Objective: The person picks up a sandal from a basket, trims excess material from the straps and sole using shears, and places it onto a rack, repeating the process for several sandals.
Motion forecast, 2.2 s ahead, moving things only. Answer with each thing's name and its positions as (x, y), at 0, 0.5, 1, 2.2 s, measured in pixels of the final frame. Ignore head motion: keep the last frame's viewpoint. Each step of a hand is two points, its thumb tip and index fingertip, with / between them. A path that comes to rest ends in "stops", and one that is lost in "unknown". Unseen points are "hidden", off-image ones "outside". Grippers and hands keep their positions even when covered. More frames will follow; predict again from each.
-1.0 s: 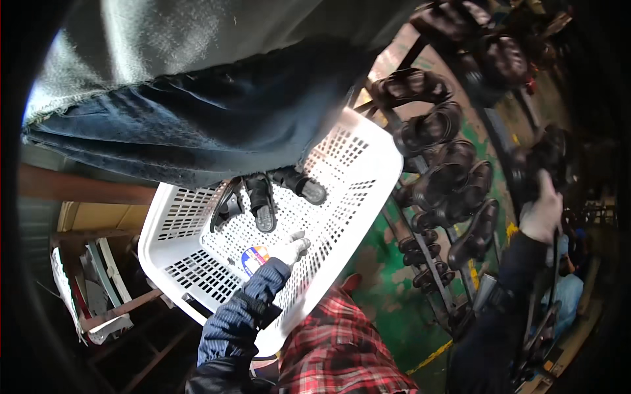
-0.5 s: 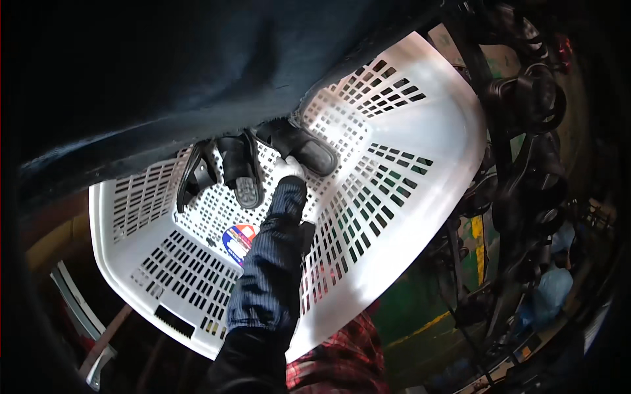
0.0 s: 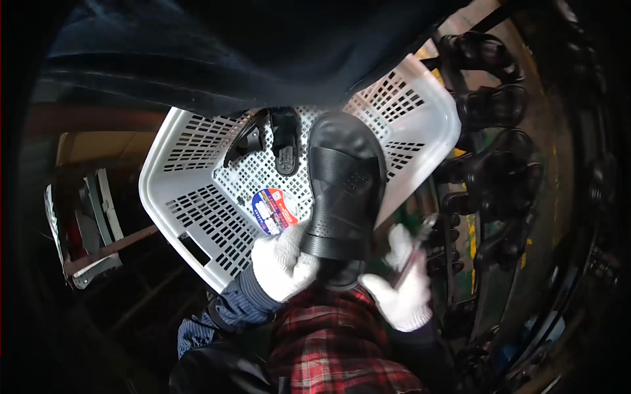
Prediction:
black sandal: (343, 197) (465, 295) (435, 316) (426, 337)
metal trimming shears: (416, 251) hidden hidden (422, 350)
left hand: (313, 248)/(311, 224) (382, 349)/(388, 333) (426, 357)/(452, 318) (424, 325)/(423, 327)
right hand: (373, 281)/(408, 237) (468, 319)/(438, 322) (443, 344)/(441, 328) (409, 354)/(415, 339)

